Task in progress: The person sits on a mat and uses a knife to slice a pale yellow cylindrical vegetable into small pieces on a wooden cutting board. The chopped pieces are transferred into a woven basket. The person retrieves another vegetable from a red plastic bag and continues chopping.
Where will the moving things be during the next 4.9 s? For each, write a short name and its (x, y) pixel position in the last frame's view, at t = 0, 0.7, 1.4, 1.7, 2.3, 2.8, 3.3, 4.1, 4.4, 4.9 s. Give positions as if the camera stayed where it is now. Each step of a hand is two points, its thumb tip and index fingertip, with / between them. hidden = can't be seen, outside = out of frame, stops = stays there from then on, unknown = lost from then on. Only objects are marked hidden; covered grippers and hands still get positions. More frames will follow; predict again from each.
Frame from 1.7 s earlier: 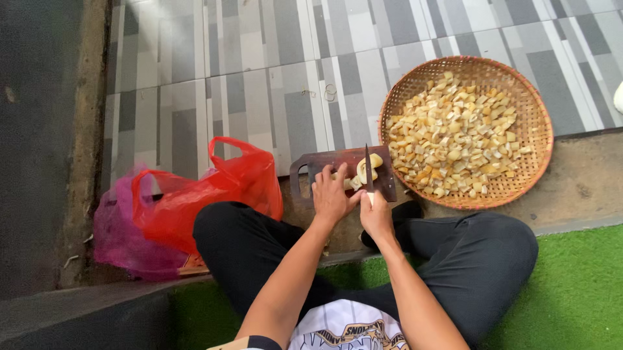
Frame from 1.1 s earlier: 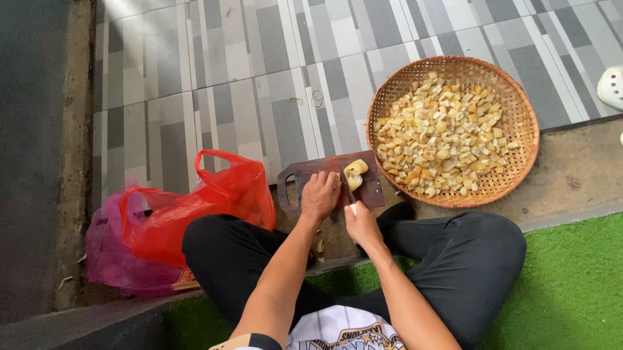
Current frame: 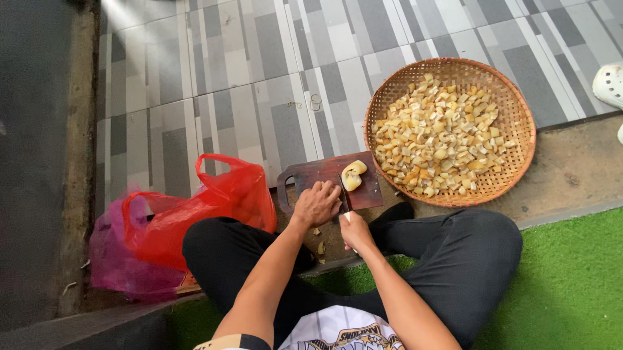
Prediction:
white-handled kitchen knife: (347, 207) (346, 201) (346, 200) (346, 200) (358, 191) (360, 191) (344, 197) stops
short curled pale yellow vegetable chunk: (353, 175) (353, 175) (353, 175) (353, 175) (353, 175) (349, 184) (327, 181) (331, 185) stops
left hand: (339, 204)/(335, 189) (327, 173)/(320, 174) (328, 206)/(332, 191) (328, 210)/(333, 201) (344, 151)/(342, 142) (347, 184)/(342, 175) (326, 183)/(317, 166) (329, 190)/(325, 177) stops
right hand: (341, 215)/(342, 224) (342, 215)/(345, 223) (342, 213)/(345, 221) (344, 213)/(346, 217) (351, 204)/(352, 210) (353, 203)/(358, 207) (342, 212)/(350, 215) (347, 214)/(355, 215) (347, 212)/(353, 214) (342, 214)/(350, 217)

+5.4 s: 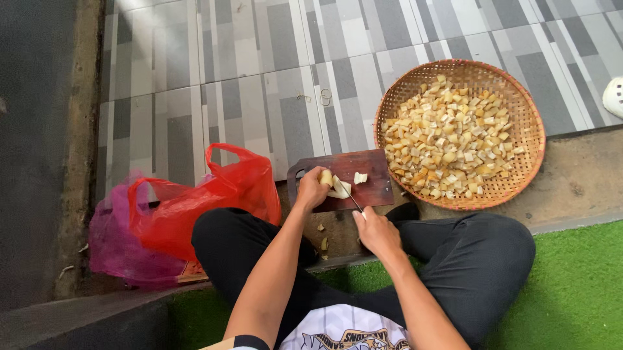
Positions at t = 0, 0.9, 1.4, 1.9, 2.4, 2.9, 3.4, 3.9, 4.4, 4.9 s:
white-handled kitchen knife: (354, 201) (351, 208) (354, 203) (353, 202) (351, 196) (349, 199) (376, 187) (377, 192) stops
short curled pale yellow vegetable chunk: (332, 183) (325, 181) (332, 185) (336, 187) (336, 185) hidden hidden hidden hidden (332, 196)
handful of diced pale vegetable pieces: (360, 178) (360, 178) (360, 178) (360, 178) (360, 178) (360, 178) (357, 181) (358, 172) (352, 159) hidden
left hand: (327, 182)/(328, 173) (319, 183)/(329, 165) (328, 194)/(337, 179) (335, 191)/(337, 180) (338, 191)/(335, 185) (338, 191)/(338, 185) (356, 198)/(349, 166) (356, 179)/(359, 171) (356, 162)/(354, 155) (406, 141)/(408, 123)
right hand: (356, 213)/(366, 221) (356, 221)/(367, 231) (356, 217)/(364, 223) (355, 215)/(363, 222) (353, 212)/(361, 216) (351, 211)/(359, 217) (369, 201)/(372, 210) (369, 202)/(373, 216) (368, 203)/(372, 215) (366, 203)/(369, 213)

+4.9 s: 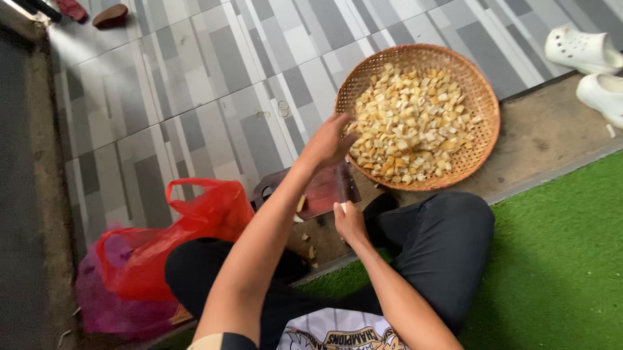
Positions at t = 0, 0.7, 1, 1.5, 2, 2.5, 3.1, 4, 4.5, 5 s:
white-handled kitchen knife: (342, 192) (325, 197) (316, 201) (313, 202) (314, 201) (312, 201) (309, 201) (314, 201) stops
short curled pale yellow vegetable chunk: (301, 203) (302, 191) (305, 189) (304, 191) (303, 191) (299, 190) (300, 191) stops
left hand: (354, 137)/(353, 120) (304, 194)/(296, 183) (306, 192)/(299, 184) (305, 199)/(299, 188) (300, 198)/(294, 187) stops
right hand: (335, 203)/(341, 213) (322, 211)/(332, 213) (321, 218)/(328, 219) (318, 218)/(326, 218) (320, 217)/(327, 218) (317, 213)/(326, 219) (317, 213)/(325, 220) (320, 212)/(329, 220) (322, 210)/(330, 217) (319, 215)/(328, 222)

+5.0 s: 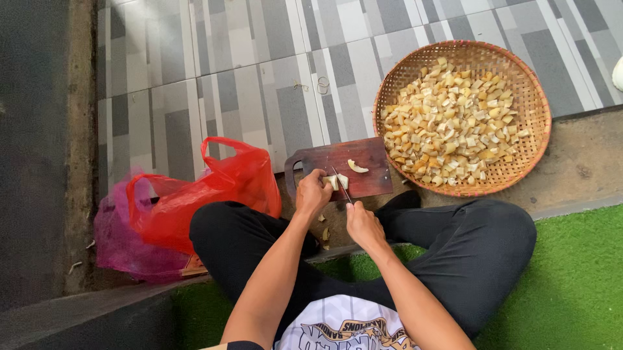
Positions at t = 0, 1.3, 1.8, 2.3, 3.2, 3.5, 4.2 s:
white-handled kitchen knife: (345, 192) (341, 194) (352, 183) (391, 165) (384, 165) (381, 161) (385, 156)
left hand: (328, 184)/(323, 173) (327, 180)/(324, 178) (327, 179)/(323, 172) (364, 188)/(356, 160) (419, 115)/(398, 95) (380, 105)/(368, 86) (174, 204)/(171, 205)
right hand: (349, 204)/(355, 212) (348, 204)/(354, 212) (360, 193)/(358, 206) (395, 172)/(398, 186) (387, 171)/(391, 185) (386, 167)/(388, 179) (392, 172)/(391, 178)

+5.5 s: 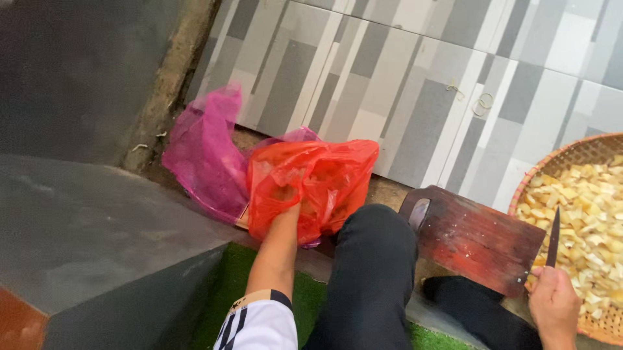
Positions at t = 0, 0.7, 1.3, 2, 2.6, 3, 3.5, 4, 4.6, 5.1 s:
white-handled kitchen knife: (553, 247) (552, 246) (588, 257) (598, 258) (610, 269) (587, 284) (520, 276) (504, 280) (529, 290) (565, 291)
long pale yellow cylindrical vegetable: hidden hidden (269, 204) (264, 239) (428, 228) (521, 247) (501, 254) (501, 260) (487, 257) (506, 241)
red plastic bag: (310, 187) (304, 189) (359, 202) stops
left hand: (304, 182)/(297, 179) (298, 191)/(287, 186) (274, 184)/(277, 172) (265, 234)/(261, 206) (402, 277)/(422, 246) (518, 274)/(522, 266) (488, 281)/(498, 259) (478, 260)/(484, 258) (474, 231)/(497, 224) (485, 247)/(476, 228)
right hand: (548, 272)/(537, 278) (547, 270)/(537, 275) (583, 286)/(566, 282) (589, 286)/(568, 281) (604, 297)/(582, 290) (586, 305)/(568, 303) (526, 303)/(519, 294) (520, 305)/(518, 306) (533, 318)/(532, 310) (552, 309)/(552, 302)

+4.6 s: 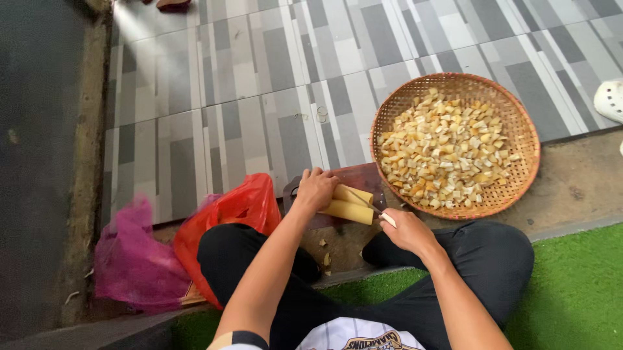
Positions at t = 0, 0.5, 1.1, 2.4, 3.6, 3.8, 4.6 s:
white-handled kitchen knife: (371, 207) (385, 194) (349, 195) (352, 205) (356, 213) (357, 217) (388, 171)
long pale yellow cylindrical vegetable: (346, 204) (351, 187) (347, 191) (348, 192) (348, 191) (338, 197) (337, 196)
left hand: (328, 192)/(338, 180) (342, 199)/(331, 190) (348, 198)/(334, 198) (342, 195)/(337, 199) (343, 191)/(337, 190) (343, 194)/(335, 191) (348, 202)/(328, 191)
right hand: (381, 222)/(382, 219) (384, 208)/(386, 206) (354, 215)/(355, 191) (361, 233)/(360, 207) (358, 241)/(367, 238) (359, 236)/(367, 236) (375, 187)/(380, 186)

